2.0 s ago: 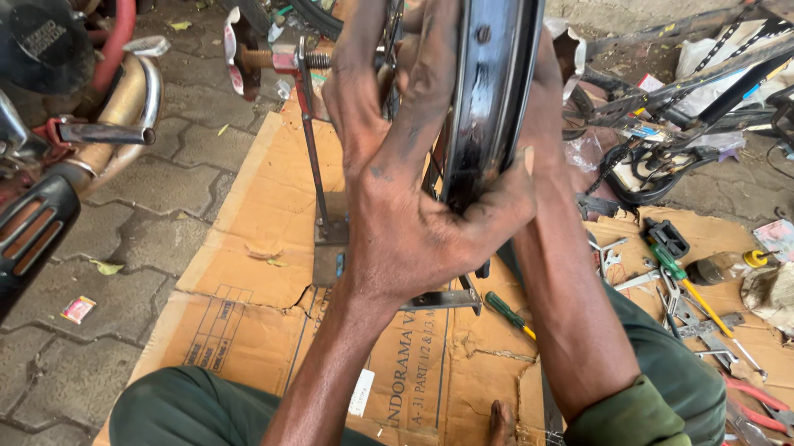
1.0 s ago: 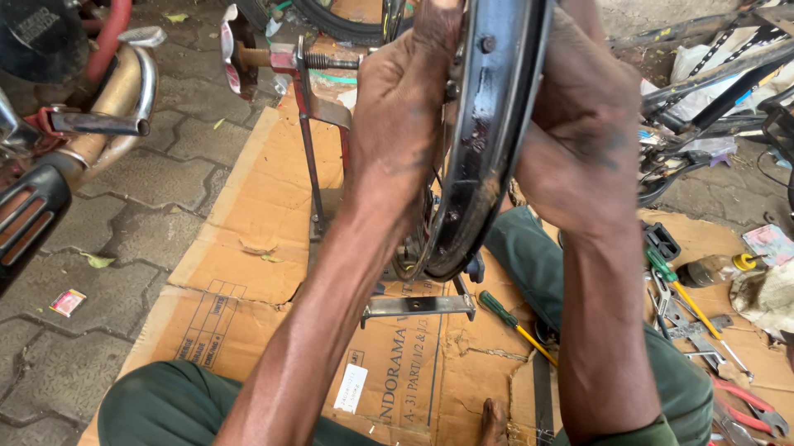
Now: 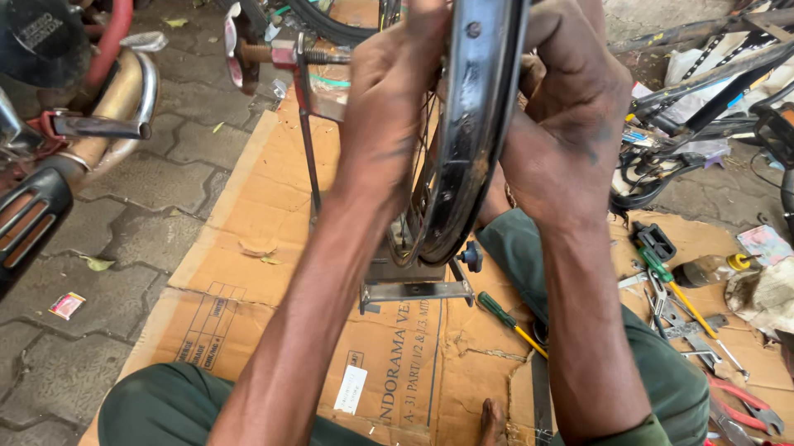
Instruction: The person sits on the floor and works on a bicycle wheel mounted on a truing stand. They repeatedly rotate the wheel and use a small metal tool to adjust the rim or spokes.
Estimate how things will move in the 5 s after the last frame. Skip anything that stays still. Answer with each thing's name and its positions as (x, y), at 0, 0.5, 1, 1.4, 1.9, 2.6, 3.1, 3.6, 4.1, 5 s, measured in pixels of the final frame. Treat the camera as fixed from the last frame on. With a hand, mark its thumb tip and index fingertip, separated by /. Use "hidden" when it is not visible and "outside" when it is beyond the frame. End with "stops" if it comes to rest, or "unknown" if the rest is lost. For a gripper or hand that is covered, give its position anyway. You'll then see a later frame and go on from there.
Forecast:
black spoked bicycle wheel: (464, 121) (485, 130) (480, 114) (483, 125) (464, 130) (473, 137) (466, 127) (464, 128) (466, 126) (478, 128)
small round metal spoke wrench: (504, 58) (557, 54) hidden hidden hidden hidden (444, 20) hidden hidden (459, 33)
left hand: (417, 28)/(477, 68) (503, 245)/(447, 130) (518, 132)/(454, 1) (497, 87)/(449, 19) outside/(469, 70) (422, 56)/(477, 80) outside/(450, 46) (484, 232)/(415, 129) (499, 156)/(437, 26) (416, 60)/(463, 34)
right hand: (437, 83)/(481, 70) (527, 93)/(554, 48) (491, 110)/(490, 77) (467, 68)/(490, 39) (466, 75)/(501, 12) (459, 115)/(466, 41) (449, 73)/(483, 52) (468, 38)/(490, 12) (472, 85)/(466, 78) (489, 39)/(497, 19)

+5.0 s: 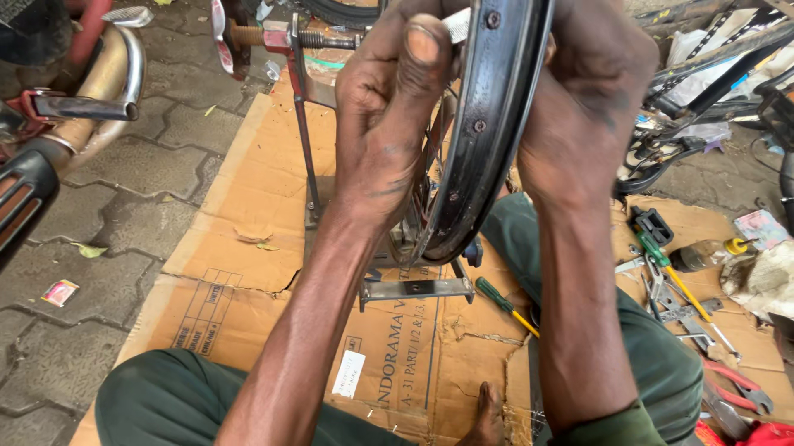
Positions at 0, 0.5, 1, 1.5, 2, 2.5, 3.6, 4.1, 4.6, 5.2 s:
black spoked bicycle wheel: (476, 124) (460, 132) (457, 122) (454, 128) (474, 127) (477, 111) (477, 129) (462, 131) (462, 127) (463, 124)
small round metal spoke wrench: (457, 25) (450, 24) (444, 22) (438, 21) hidden hidden (449, 49) (439, 45) (439, 31) hidden
left hand: (414, 53)/(461, 27) (426, 9)/(460, 91) (411, 36)/(454, 86) (407, 30)/(458, 67) (509, 232)/(443, 116) (517, 132)/(448, 16) (414, 25)/(460, 46) (397, 22)/(456, 36) (408, 19)/(450, 57) (495, 234)/(428, 123)
right hand: (487, 31)/(495, 11) (435, 91)/(456, 24) (432, 115)/(451, 19) (447, 76)/(480, 72) (487, 78)/(535, 34) (481, 94)/(490, 45) (470, 98)/(481, 36) (435, 88)/(483, 12) (430, 61)/(476, 33) (446, 31)/(490, 14)

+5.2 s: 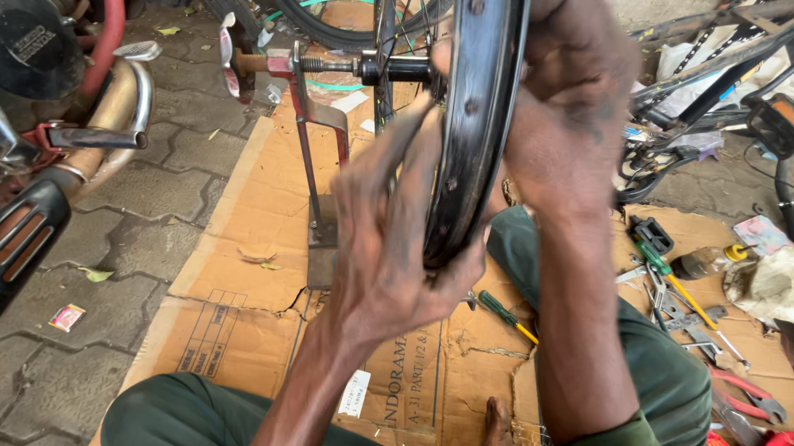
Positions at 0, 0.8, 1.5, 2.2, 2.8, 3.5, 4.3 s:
black spoked bicycle wheel: (464, 124) (462, 116) (460, 122) (451, 142) (459, 128) (476, 118) (466, 118)
small round metal spoke wrench: hidden hidden (446, 56) hidden hidden (440, 23) (430, 65)
left hand: (497, 232)/(430, 123) (513, 144)/(451, 26) (519, 122)/(440, 22) (425, 26)/(437, 99) (414, 35)/(458, 89) (454, 171)/(442, 105) (458, 84)/(439, 25)
right hand: (447, 33)/(490, 16) (451, 73)/(465, 37) (451, 64)/(461, 35) (454, 90)/(472, 42) (445, 97)/(464, 41) (466, 44)/(464, 33) (465, 89)/(457, 67)

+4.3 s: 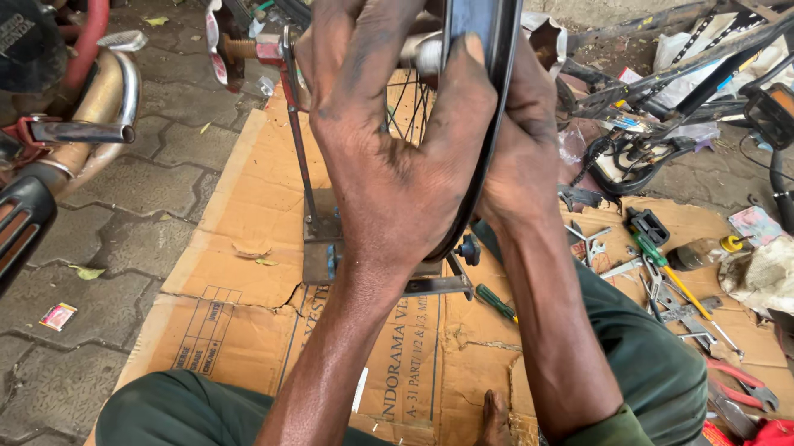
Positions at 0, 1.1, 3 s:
black spoked bicycle wheel: (471, 111) (459, 130) (437, 152)
left hand: (460, 76)/(440, 12) (394, 18)/(451, 47) (283, 99)/(348, 164)
right hand: (464, 81)/(456, 58) (441, 71)/(490, 16) (529, 71)/(532, 86)

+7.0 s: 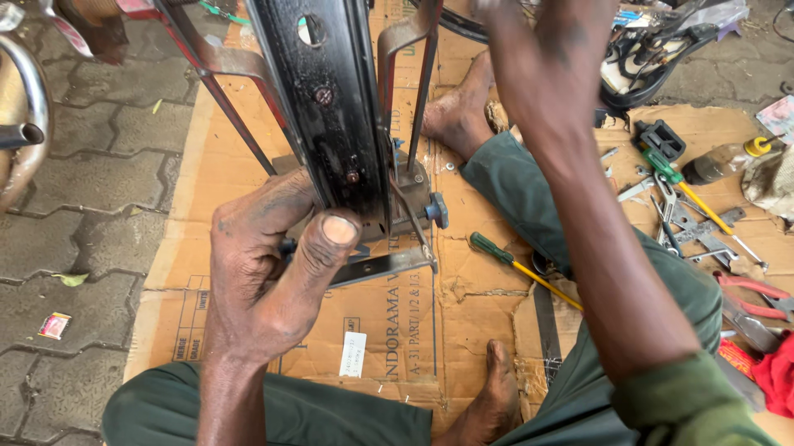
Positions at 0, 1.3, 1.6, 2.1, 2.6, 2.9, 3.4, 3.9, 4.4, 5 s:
black spoked bicycle wheel: (329, 111) (340, 48) (354, 57) (370, 93) (359, 76) (356, 70) (345, 77) (366, 71) (357, 70) (392, 84)
small round metal spoke wrench: hidden hidden (311, 38) (307, 9) outside outside outside (352, 8) (342, 27) outside
left hand: (344, 224)/(361, 193) (345, 87)/outside (331, 59)/outside outside outside (349, 183)/(304, 117) (342, 106)/(284, 19) (344, 54)/outside (346, 60)/outside outside

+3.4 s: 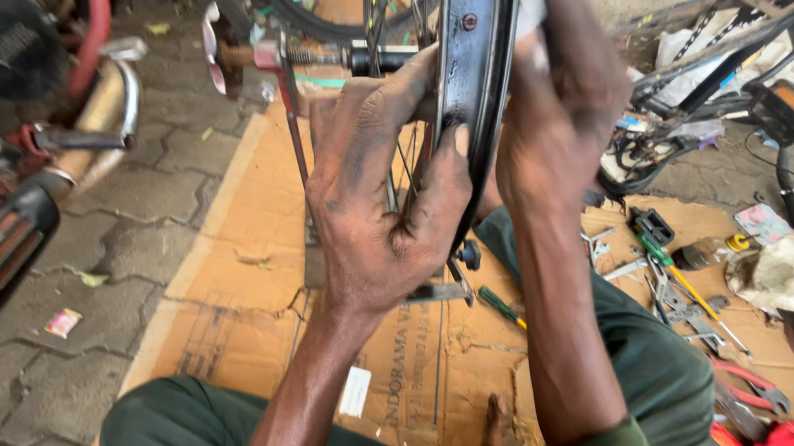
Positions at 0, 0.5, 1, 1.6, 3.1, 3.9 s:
black spoked bicycle wheel: (462, 114) (475, 112) (472, 111) (484, 126) (463, 121) (444, 131)
small round metal spoke wrench: (528, 17) (435, 60) (440, 74) (463, 9) hidden hidden
left hand: (451, 136)/(427, 65) (457, 97)/(438, 21) (464, 102)/(425, 29) (421, 34)/(457, 41) (460, 76)/(431, 51) (377, 44)/(409, 45)
right hand: (511, 43)/outside (482, 67)/(492, 60) (455, 85)/(462, 56) (490, 41)/(497, 36) (460, 71)/(460, 60) (478, 28)/(478, 21)

